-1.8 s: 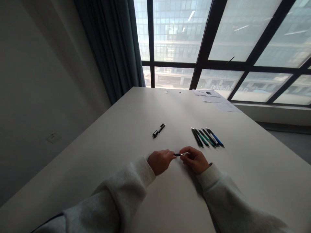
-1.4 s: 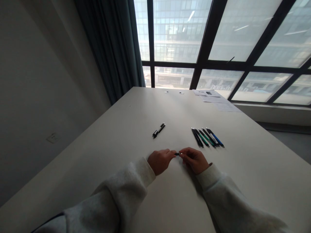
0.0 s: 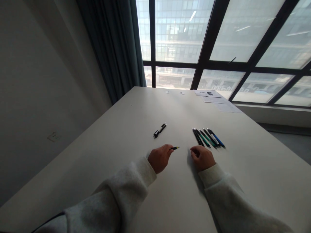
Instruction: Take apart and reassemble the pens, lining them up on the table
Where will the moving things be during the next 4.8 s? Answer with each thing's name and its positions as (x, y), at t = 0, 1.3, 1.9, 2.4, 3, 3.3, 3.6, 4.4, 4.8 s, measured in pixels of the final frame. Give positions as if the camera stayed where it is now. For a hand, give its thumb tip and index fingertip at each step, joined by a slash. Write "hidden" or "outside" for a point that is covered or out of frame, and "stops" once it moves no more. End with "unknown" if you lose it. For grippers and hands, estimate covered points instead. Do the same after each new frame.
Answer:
small pen spring: hidden (186, 149) (185, 150) (186, 150) (184, 158) (189, 155) (191, 156) (193, 156) (193, 156)
right hand: (193, 152)/(191, 151) (189, 150)/(187, 150) (188, 151)/(185, 149) (188, 153)/(186, 152) (187, 160)/(188, 163) (192, 158)/(192, 161) (193, 158)/(194, 162) (194, 159)/(194, 161) (195, 160)/(195, 161)

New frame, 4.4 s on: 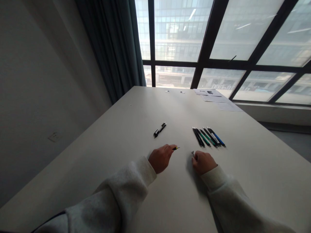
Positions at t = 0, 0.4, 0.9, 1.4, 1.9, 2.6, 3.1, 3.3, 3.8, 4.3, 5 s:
yellow pen barrel with black grip: (165, 152) (165, 152) (165, 152) (165, 152) (165, 152) (163, 150) (160, 149) (161, 149) (167, 152) (176, 154) (177, 153)
thin ink refill: hidden hidden hidden hidden hidden (183, 150) (187, 152) (187, 154) stops
left hand: (173, 151)/(177, 147) (173, 151)/(177, 147) (173, 151)/(177, 148) (173, 151)/(177, 148) (173, 152)/(177, 148) (173, 151)/(174, 150) (169, 149)/(170, 147) (169, 150)/(171, 148) (175, 156)/(177, 155) (177, 161)/(181, 165) (176, 160)/(182, 161)
right hand: (194, 159)/(195, 161) (195, 159)/(195, 160) (195, 157)/(196, 159) (194, 156)/(196, 160) (192, 152)/(197, 159) (191, 153)/(191, 155) (193, 158)/(194, 161) (191, 161)/(192, 164) (189, 162)/(192, 166) (203, 142)/(202, 154) (200, 143)/(199, 155)

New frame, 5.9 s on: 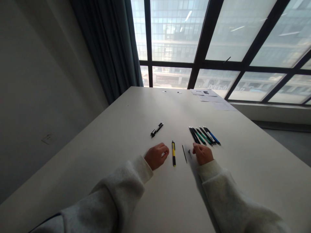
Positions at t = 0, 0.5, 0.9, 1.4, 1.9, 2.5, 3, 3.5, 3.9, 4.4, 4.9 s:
yellow pen barrel with black grip: (173, 153) (173, 153) (173, 153) (173, 153) (170, 153) (158, 145) (158, 145) (160, 145) (166, 150) (164, 150) (162, 148)
thin ink refill: (185, 154) (185, 154) (185, 154) (184, 153) (181, 154) (180, 147) (181, 146) (179, 147) hidden hidden hidden
left hand: (167, 152)/(168, 154) (167, 153)/(168, 155) (167, 153)/(168, 155) (172, 159)/(174, 156) (173, 161)/(174, 159) (165, 144)/(168, 141) (164, 144)/(168, 142) (166, 147)/(171, 145) (172, 153)/(177, 150) (170, 149)/(174, 145) (165, 147)/(171, 141)
right hand: (195, 142)/(194, 154) (195, 142)/(194, 154) (189, 147)/(193, 155) (184, 159)/(188, 161) (186, 159)/(187, 160) (186, 149)/(185, 151) (189, 149)/(187, 150) (188, 149)/(184, 147) (182, 154)/(179, 150) (189, 149)/(191, 144) (190, 156)/(194, 155)

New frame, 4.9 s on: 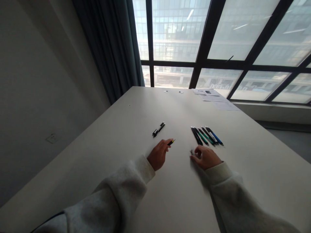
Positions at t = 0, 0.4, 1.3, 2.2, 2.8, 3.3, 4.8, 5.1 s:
yellow pen barrel with black grip: (164, 148) (164, 147) (167, 149) stops
silver pen tip cone: (191, 151) (191, 151) hidden hidden hidden hidden (184, 152) (182, 153)
small pen spring: (192, 155) (192, 154) (184, 151) (183, 150) hidden hidden hidden hidden
left hand: (167, 147)/(173, 141) (168, 147)/(173, 142) (173, 152)/(179, 147) (173, 153)/(179, 149) (173, 153)/(180, 150) (174, 155)/(181, 152) (172, 153)/(180, 149) (172, 153)/(181, 150)
right hand: (192, 156)/(196, 155) (194, 155)/(196, 157) (188, 154)/(185, 152) (191, 154)/(186, 150) (187, 156)/(183, 152) (184, 158)/(181, 155) (185, 155)/(185, 151) (184, 155)/(183, 152)

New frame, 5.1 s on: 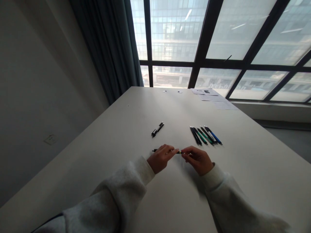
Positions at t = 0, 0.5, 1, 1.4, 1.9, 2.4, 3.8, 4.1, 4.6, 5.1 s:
yellow pen barrel with black grip: (167, 151) (167, 152) (167, 153) (167, 153) (167, 153) (167, 153) (180, 144) (184, 153) (183, 155) (185, 152)
left hand: (171, 154)/(180, 151) (173, 155)/(180, 152) (174, 157)/(181, 154) (174, 156)/(180, 154) (174, 157)/(181, 155) (175, 157)/(181, 155) (165, 142)/(172, 140) (178, 164)/(176, 157) (180, 174)/(177, 167) (185, 176)/(187, 168)
right hand: (183, 155)/(182, 152) (182, 155)/(182, 157) (181, 156)/(184, 166) (181, 157)/(183, 161) (182, 155)/(185, 165) (182, 156)/(184, 166) (194, 145)/(193, 144) (195, 144)/(194, 144) (182, 157)/(182, 154) (184, 154)/(186, 152)

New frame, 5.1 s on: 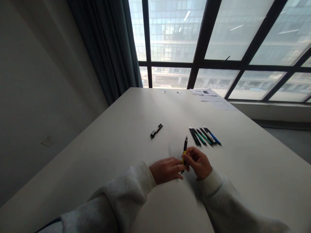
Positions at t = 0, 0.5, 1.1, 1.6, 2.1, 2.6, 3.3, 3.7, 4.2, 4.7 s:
yellow pen barrel with black grip: (184, 154) (183, 154) (182, 153) (182, 153) (182, 152) (190, 142) (190, 146) (192, 139) (191, 137) (191, 137)
black pen: (157, 131) (157, 131) (157, 131) (157, 131) (157, 131) (157, 131) (159, 136) (161, 138) (167, 144) (174, 147)
left hand: (184, 178)/(186, 170) (181, 173)/(185, 171) (180, 171)/(183, 169) (179, 169)/(181, 169) (179, 167)/(182, 167) (168, 150)/(167, 141) (159, 145)/(161, 139) (161, 146)/(164, 144) (162, 149)/(165, 148) (164, 144)/(162, 142)
right hand: (183, 156)/(185, 154) (182, 157)/(184, 156) (181, 159)/(182, 157) (180, 159)/(182, 159) (180, 158)/(181, 157) (189, 149)/(188, 147) (192, 153)/(194, 149) (194, 147)/(195, 149) (192, 146)/(192, 147) (184, 152)/(183, 150)

